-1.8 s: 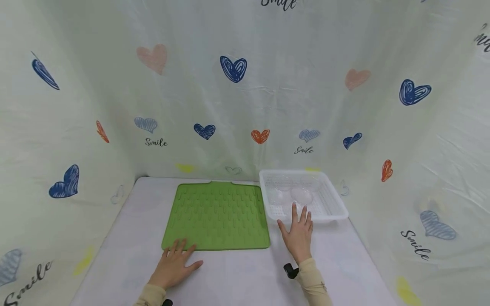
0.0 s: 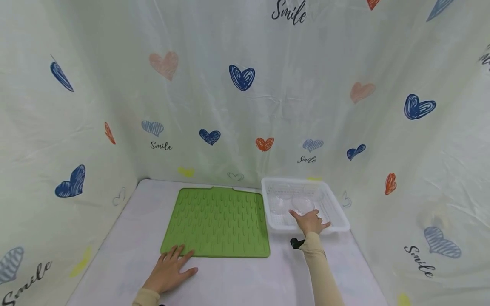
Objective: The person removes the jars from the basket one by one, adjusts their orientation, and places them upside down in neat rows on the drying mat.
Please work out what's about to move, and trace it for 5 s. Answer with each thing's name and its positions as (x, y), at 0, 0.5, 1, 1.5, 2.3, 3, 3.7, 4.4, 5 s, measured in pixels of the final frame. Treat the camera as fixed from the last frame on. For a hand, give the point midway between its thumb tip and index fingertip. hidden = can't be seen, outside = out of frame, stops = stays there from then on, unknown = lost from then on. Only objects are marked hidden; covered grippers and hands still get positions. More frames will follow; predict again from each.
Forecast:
clear plastic jar: (302, 209) (302, 207) (304, 205) (302, 203) (295, 197) (278, 193) (258, 202) (254, 206) (255, 207)
right hand: (302, 214) (302, 211) (304, 209) (302, 208) (295, 198) (280, 195) (257, 203) (251, 208) (251, 210)

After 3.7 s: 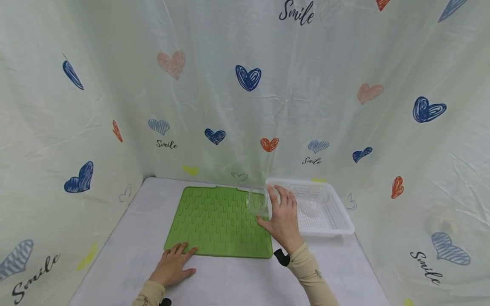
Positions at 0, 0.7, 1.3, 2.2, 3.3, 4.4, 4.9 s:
clear plastic jar: (262, 202) (257, 207) (258, 207) (251, 210) (248, 207) stops
left hand: (192, 263) (192, 248) (214, 199) (246, 207) (237, 204) (231, 206) (230, 207)
right hand: (261, 203) (254, 208) (254, 210) (248, 215) (250, 213) (266, 202) (262, 203)

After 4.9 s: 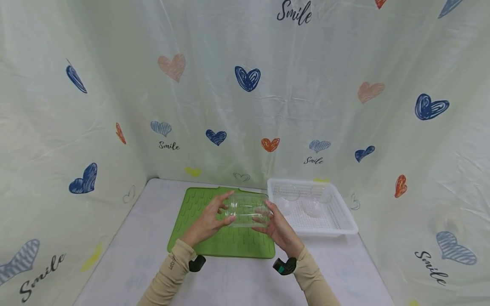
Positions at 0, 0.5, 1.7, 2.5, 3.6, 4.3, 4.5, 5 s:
clear plastic jar: (247, 210) (245, 209) (220, 192) (204, 196) (196, 195) stops
left hand: (230, 207) (214, 213) (190, 260) stops
right hand: (263, 203) (260, 199) (229, 184) (204, 190) (195, 193) (197, 194) (199, 195) (214, 192)

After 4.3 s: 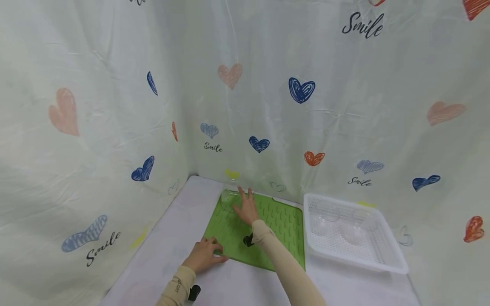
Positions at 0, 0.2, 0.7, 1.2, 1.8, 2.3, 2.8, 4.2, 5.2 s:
right hand: (233, 197) (235, 198) (251, 198) (269, 204) (309, 220) (345, 238) (358, 243) (342, 220) (325, 217)

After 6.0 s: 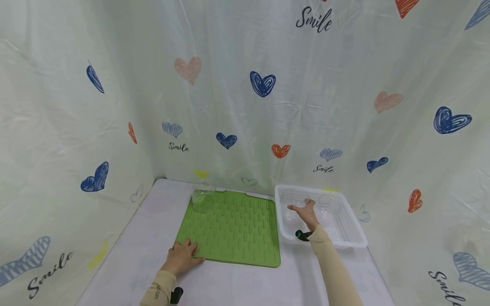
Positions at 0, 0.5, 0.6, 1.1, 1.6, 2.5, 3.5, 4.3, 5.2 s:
clear plastic jar: (296, 206) (296, 200) (294, 200) (288, 196) (281, 196) (267, 209) (266, 214) (262, 214) (260, 216)
left hand: (195, 262) (195, 262) (195, 262) (195, 262) (195, 262) (196, 261) (209, 206) (252, 211) (257, 217)
right hand: (298, 204) (298, 201) (297, 200) (289, 197) (281, 196) (265, 207) (264, 213) (261, 216) (259, 219)

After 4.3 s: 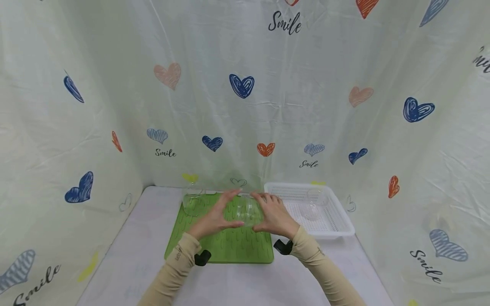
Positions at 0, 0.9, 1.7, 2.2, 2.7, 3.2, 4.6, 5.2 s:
left hand: (239, 208) (245, 214) (240, 213) (236, 209) (233, 206) (233, 208) (218, 212) (194, 244)
right hand: (249, 213) (247, 216) (246, 212) (267, 187) (273, 190) (264, 198) (263, 199) (263, 192)

